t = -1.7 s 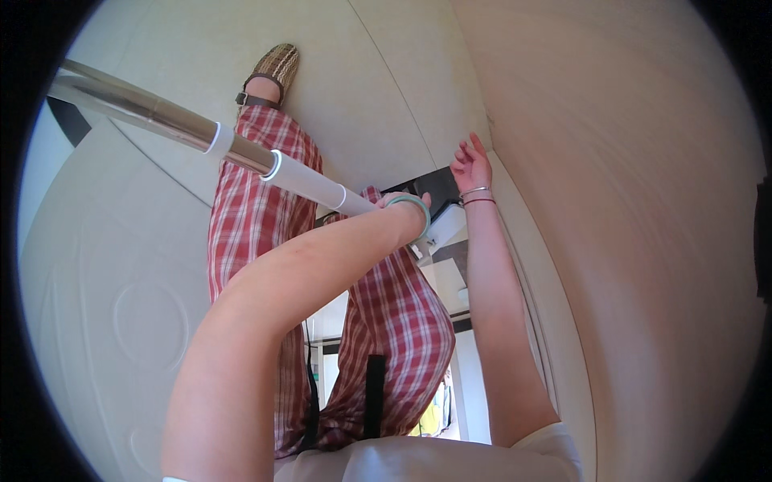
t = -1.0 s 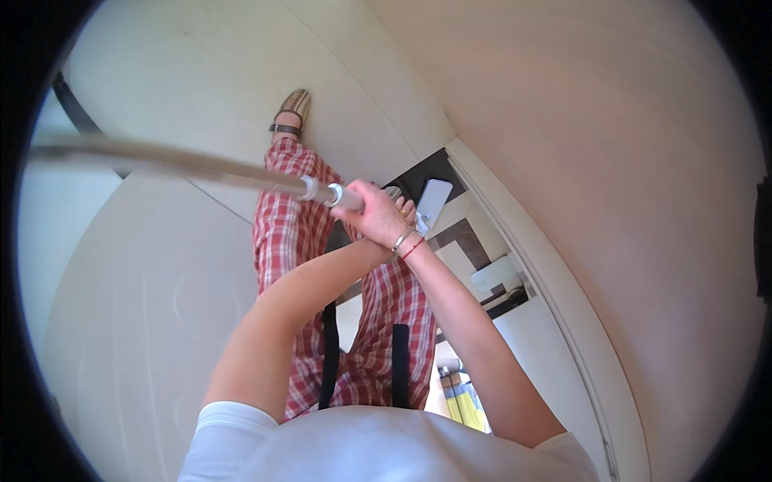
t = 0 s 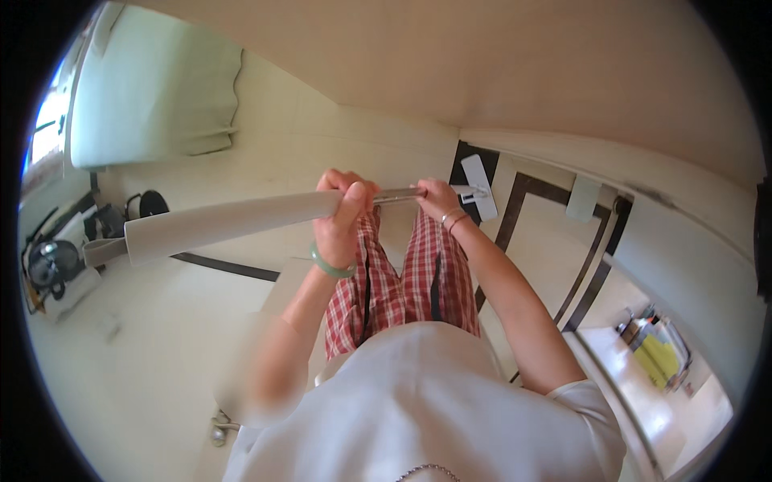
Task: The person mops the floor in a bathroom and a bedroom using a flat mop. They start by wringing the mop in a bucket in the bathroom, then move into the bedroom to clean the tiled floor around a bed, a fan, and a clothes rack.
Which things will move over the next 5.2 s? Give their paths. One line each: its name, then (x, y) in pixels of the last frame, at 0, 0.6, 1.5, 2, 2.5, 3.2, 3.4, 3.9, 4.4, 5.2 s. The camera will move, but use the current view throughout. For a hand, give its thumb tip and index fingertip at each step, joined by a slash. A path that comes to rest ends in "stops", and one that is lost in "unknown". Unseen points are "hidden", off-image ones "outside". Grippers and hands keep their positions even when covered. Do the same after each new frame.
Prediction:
white flat mop with metal pole: (408, 194) (391, 193) (225, 215) (195, 249) (207, 253) (240, 323) (243, 321) (280, 337) (250, 327) (234, 350)
left hand: (354, 186)/(346, 194) (341, 206)/(313, 219) (157, 265)/(153, 284) (155, 303)/(154, 320) (181, 323)/(183, 329) (235, 378)/(240, 386) (238, 375)/(244, 378) (270, 406)/(276, 409) (237, 397)/(246, 397) (217, 427)/(227, 426)
right hand: (410, 189)/(418, 193) (391, 176)/(399, 186) (248, 206)/(256, 207) (228, 237)/(231, 235) (240, 226)/(243, 224) (264, 297)/(262, 299) (266, 295)/(265, 298) (311, 307)/(310, 305) (282, 289)/(283, 291) (269, 308)/(268, 308)

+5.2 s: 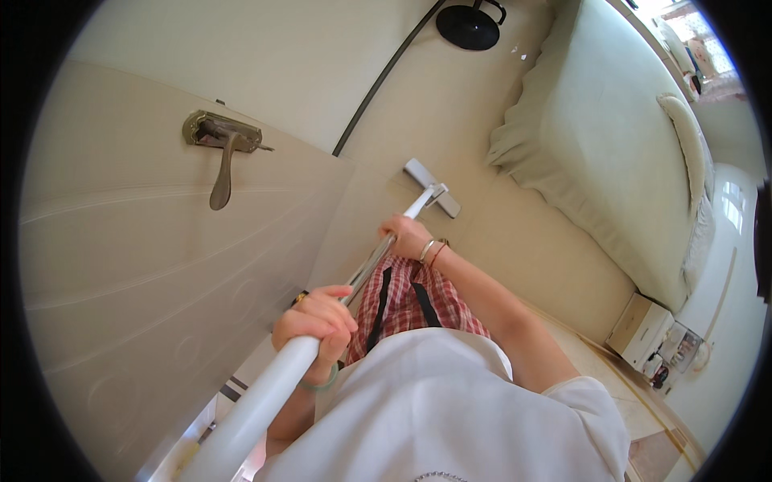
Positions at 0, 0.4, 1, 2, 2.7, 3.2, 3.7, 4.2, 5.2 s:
white flat mop with metal pole: (386, 245) (444, 190) (456, 55) (433, 106) (430, 130) (446, 81) (410, 159) (420, 87) (393, 191)
left hand: (344, 335)/(331, 330) (437, 239)/(424, 246) (469, 50)/(463, 54) (407, 101)/(413, 112) (407, 127)/(406, 144) (429, 76)/(429, 84) (382, 176)/(390, 185) (399, 87)/(404, 95) (344, 242)/(348, 253)
right hand: (390, 239)/(389, 235) (427, 177)/(435, 176) (441, 70)/(442, 68) (433, 132)/(428, 130) (425, 156)/(424, 156) (445, 105)/(444, 103) (411, 183)/(408, 182) (424, 114)/(419, 113) (395, 205)/(394, 205)

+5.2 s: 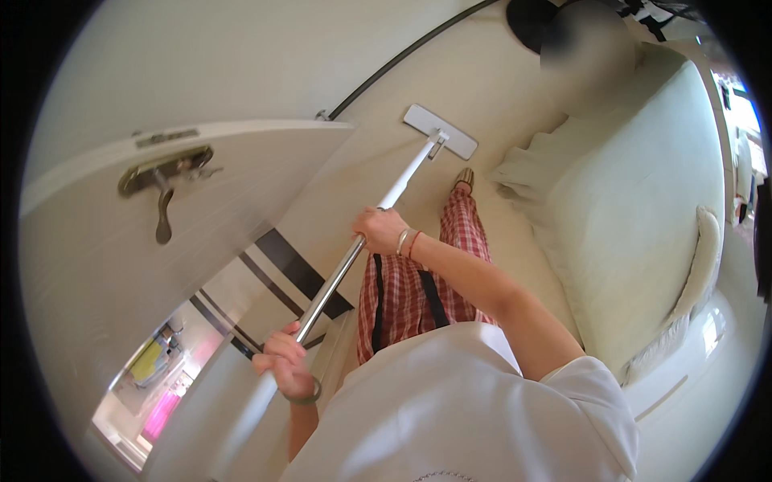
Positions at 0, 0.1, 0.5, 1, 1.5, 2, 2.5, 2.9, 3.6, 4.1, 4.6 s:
white flat mop with metal pole: (356, 247) (386, 215) (512, 119) (552, 114) (481, 209) (398, 318) (492, 317) (425, 291) (501, 313) (371, 281) (439, 293)
left hand: (278, 352)/(282, 357) (306, 316)/(309, 321) (478, 173)/(478, 185) (545, 148)/(538, 159) (429, 315)/(419, 325) (342, 430)/(332, 430) (477, 383)/(467, 387) (389, 402)/(372, 407) (479, 361)/(474, 364) (294, 374)/(282, 377) (392, 371)/(376, 371)
right hand: (365, 234)/(364, 232) (394, 205)/(390, 204) (496, 122)/(494, 121) (526, 117)/(526, 114) (458, 187)/(460, 188) (388, 276)/(386, 274) (480, 279)/(483, 278) (405, 244)/(404, 241) (493, 281)/(492, 282) (364, 249)/(362, 246) (429, 264)/(428, 260)

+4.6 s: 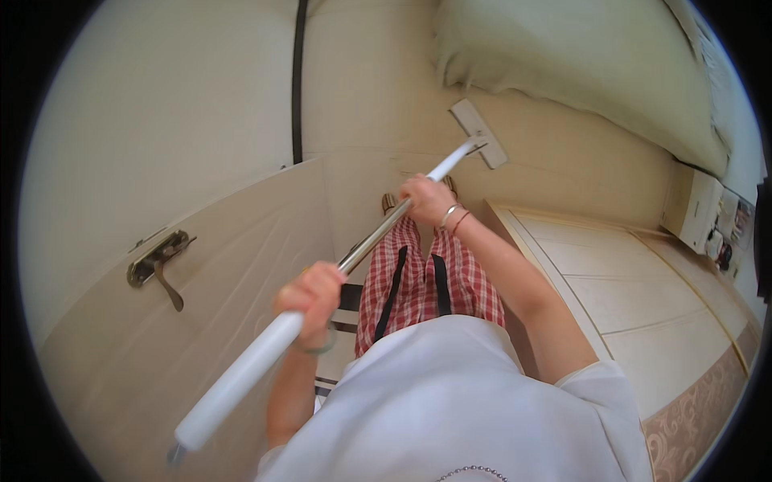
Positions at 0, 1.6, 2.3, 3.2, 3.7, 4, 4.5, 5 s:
white flat mop with metal pole: (399, 211) (484, 225) (353, 243) (291, 286) (321, 322) (322, 296) (351, 287) (357, 306)
left hand: (331, 301)/(316, 309) (446, 282)/(436, 291) (276, 338)/(265, 338) (244, 373)/(250, 382) (275, 390)/(282, 397) (279, 374)/(284, 376) (310, 354)/(313, 360) (323, 374)/(328, 378)
right hand: (409, 203)/(406, 200) (486, 208)/(488, 209) (367, 227)/(370, 226) (315, 270)/(313, 266) (343, 308)/(345, 306) (350, 282)/(349, 279) (369, 279)/(369, 277) (374, 299)/(374, 297)

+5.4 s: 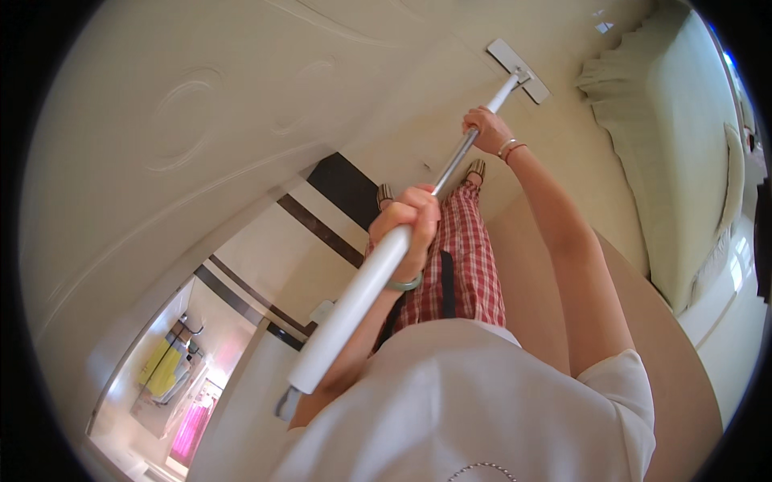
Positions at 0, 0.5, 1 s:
white flat mop with metal pole: (468, 139) (362, 231) (454, 123)
left hand: (429, 216)/(419, 227) (281, 352)/(282, 361) (399, 218)/(390, 230)
right hand: (465, 137)/(464, 133) (374, 219)/(372, 214) (448, 121)/(446, 118)

